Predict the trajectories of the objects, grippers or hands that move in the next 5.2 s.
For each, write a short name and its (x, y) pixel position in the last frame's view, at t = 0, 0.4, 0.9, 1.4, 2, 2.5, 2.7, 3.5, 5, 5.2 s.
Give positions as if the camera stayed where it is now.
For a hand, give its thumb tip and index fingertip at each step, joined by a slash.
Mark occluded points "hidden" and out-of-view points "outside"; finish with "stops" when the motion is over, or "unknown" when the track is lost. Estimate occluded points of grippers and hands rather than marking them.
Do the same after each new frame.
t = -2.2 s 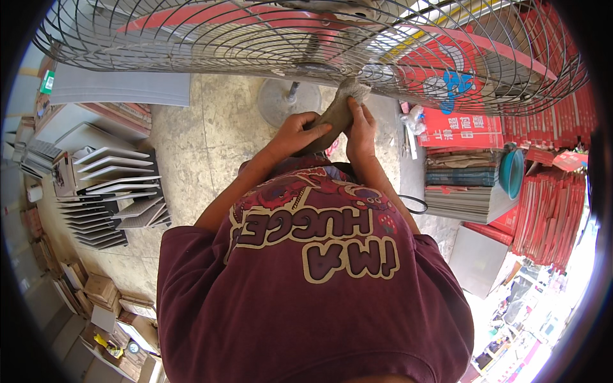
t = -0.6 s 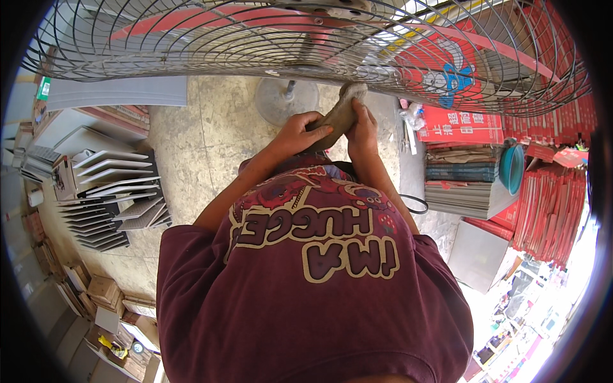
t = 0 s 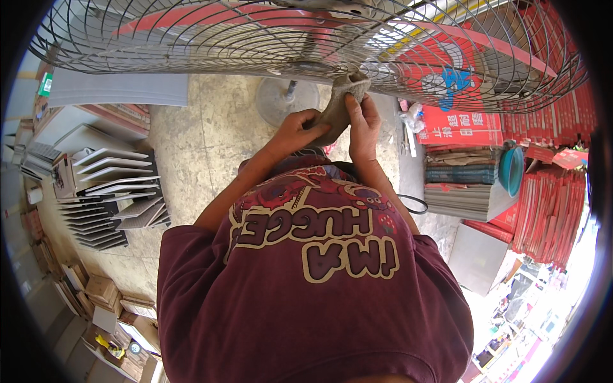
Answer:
gray-brown cleaning cloth: (338, 109) (339, 115) (359, 108) (338, 114) (320, 107) (310, 108) (297, 104) (283, 104) (258, 107) (258, 109)
left hand: (327, 128)/(325, 125) (330, 132)/(325, 129) (337, 130)/(335, 124) (328, 132)/(324, 128) (314, 128)/(311, 128) (308, 131)/(308, 124) (301, 126)/(304, 115) (290, 129)/(293, 119) (243, 105)/(249, 98) (238, 100)/(247, 95)
right hand: (351, 97)/(350, 91) (357, 103)/(349, 101) (375, 105)/(374, 96) (356, 100)/(350, 99) (329, 94)/(328, 88) (317, 97)/(317, 97) (302, 95)/(306, 90) (285, 95)/(286, 86) (263, 124)/(267, 110) (266, 128)/(271, 117)

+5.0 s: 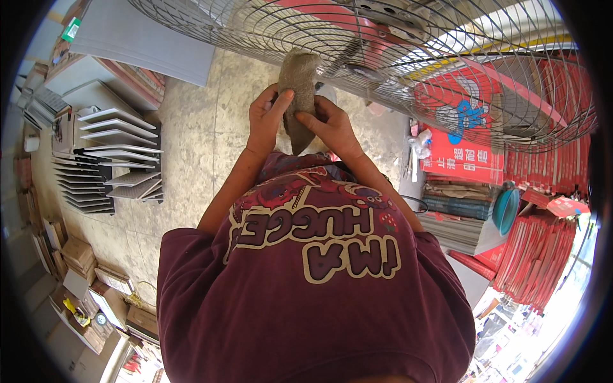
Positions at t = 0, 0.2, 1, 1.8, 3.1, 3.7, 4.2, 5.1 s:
gray-brown cleaning cloth: (300, 99) (298, 101) (297, 105) (283, 95) (288, 98) (292, 92) (297, 102) (313, 106)
left hand: (289, 92)/(295, 88) (284, 87)/(292, 84) (279, 75)/(287, 75) (260, 67)/(262, 66) (265, 68)/(272, 67) (275, 66)/(280, 55) (289, 75)/(295, 73) (310, 78)/(315, 77)
right hand: (301, 117)/(304, 104) (302, 121)/(306, 112) (307, 122)/(309, 114) (299, 116)/(300, 106) (300, 115)/(302, 107) (302, 116)/(304, 109) (301, 122)/(307, 120) (311, 125)/(322, 126)

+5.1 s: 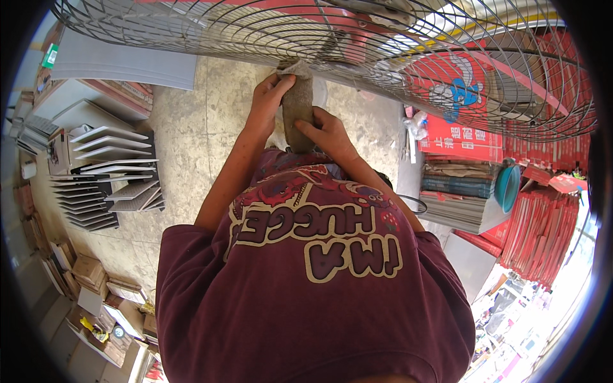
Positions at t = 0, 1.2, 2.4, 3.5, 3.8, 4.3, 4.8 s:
gray-brown cleaning cloth: (298, 105) (331, 107) (368, 114) (384, 127) (385, 129) (392, 132) (410, 139)
left hand: (291, 76)/(297, 74) (337, 87)/(336, 83) (379, 97)/(378, 94) (373, 138)/(370, 129) (371, 141)/(373, 119) (377, 148)/(388, 120) (381, 154)/(386, 131)
right hand: (298, 125)/(309, 124) (319, 126)/(321, 123) (350, 126)/(349, 124) (409, 119)/(401, 118) (410, 124)/(401, 120) (422, 132)/(411, 124) (446, 142)/(440, 130)

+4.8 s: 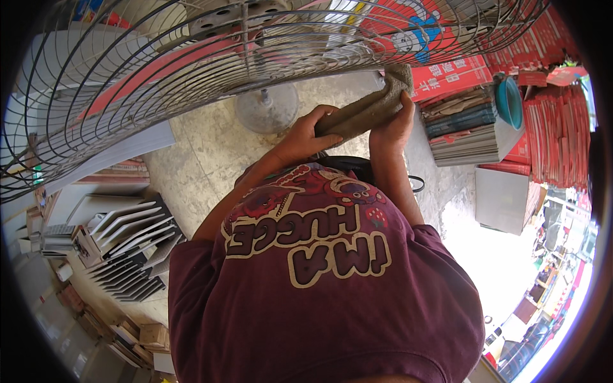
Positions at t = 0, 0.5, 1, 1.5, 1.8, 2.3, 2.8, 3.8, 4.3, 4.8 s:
gray-brown cleaning cloth: (366, 110) (340, 112) (333, 111) (301, 110) (321, 113) (321, 113) (275, 110) (281, 109) (260, 116) (256, 125)
left hand: (340, 139)/(337, 113) (326, 135)/(320, 119) (319, 139)/(311, 124) (319, 140)/(313, 124) (320, 138)/(314, 127) (318, 137)/(313, 128) (302, 135)/(299, 123) (279, 120)/(285, 115) (253, 114)/(259, 108) (238, 112)/(247, 106)
right hand: (406, 95)/(395, 85) (368, 89)/(360, 87) (354, 85)/(355, 81) (309, 109)/(312, 94) (328, 101)/(328, 90) (328, 100)/(333, 90) (284, 116)/(285, 95) (287, 112)/(293, 92) (267, 127)/(270, 102) (260, 155)/(262, 141)

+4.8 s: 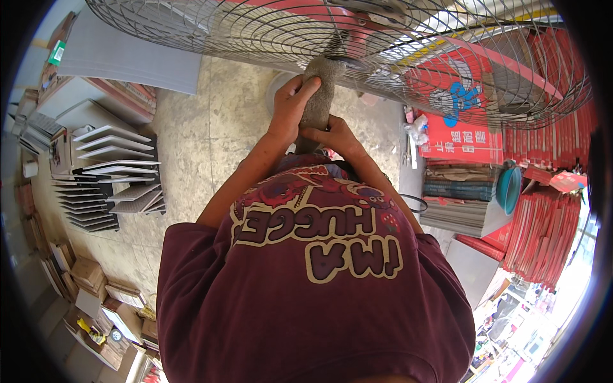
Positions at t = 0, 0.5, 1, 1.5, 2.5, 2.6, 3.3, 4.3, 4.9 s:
gray-brown cleaning cloth: (317, 101) (288, 103) (262, 102) (305, 119) (270, 99) (272, 99) (310, 80) (291, 90) (300, 92)
left hand: (315, 80)/(321, 81) (264, 70)/(271, 67) (224, 70)/(229, 69) (315, 82)/(306, 78) (243, 63)/(241, 69) (246, 62)/(243, 69) (315, 81)/(304, 72) (272, 57)/(267, 50) (297, 66)/(293, 60)
right hand: (305, 131)/(308, 121) (299, 136)/(299, 128) (287, 134)/(291, 124) (299, 138)/(306, 128) (291, 134)/(299, 124) (291, 134)/(300, 124) (296, 131)/(298, 123) (300, 130)/(304, 121) (299, 130)/(303, 120)

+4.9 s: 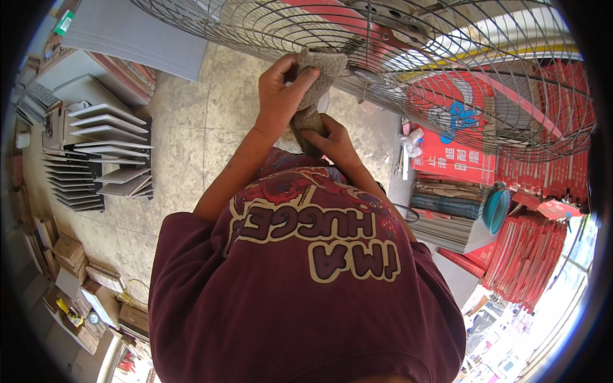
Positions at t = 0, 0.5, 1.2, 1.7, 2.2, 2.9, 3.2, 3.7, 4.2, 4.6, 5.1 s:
gray-brown cleaning cloth: (312, 96) (284, 88) (294, 103) (311, 94) (344, 84) (354, 96) (351, 95) (344, 100) (348, 102) (368, 110) (385, 134)
left hand: (316, 70)/(312, 63) (260, 55)/(258, 44) (280, 68)/(277, 78) (313, 68)/(301, 69) (351, 92)/(344, 84) (355, 90)/(352, 78) (352, 83)/(352, 69) (342, 92)/(340, 86) (341, 102)/(341, 92) (355, 146)/(354, 122) (362, 156)/(358, 140)
right hand: (304, 133)/(309, 124) (303, 132)/(307, 122) (301, 135)/(309, 128) (306, 133)/(309, 123) (310, 133)/(314, 118) (322, 128)/(328, 108) (322, 131)/(328, 110) (345, 117)/(351, 100) (355, 106)/(360, 98) (389, 106)/(387, 100) (423, 128)/(417, 119)

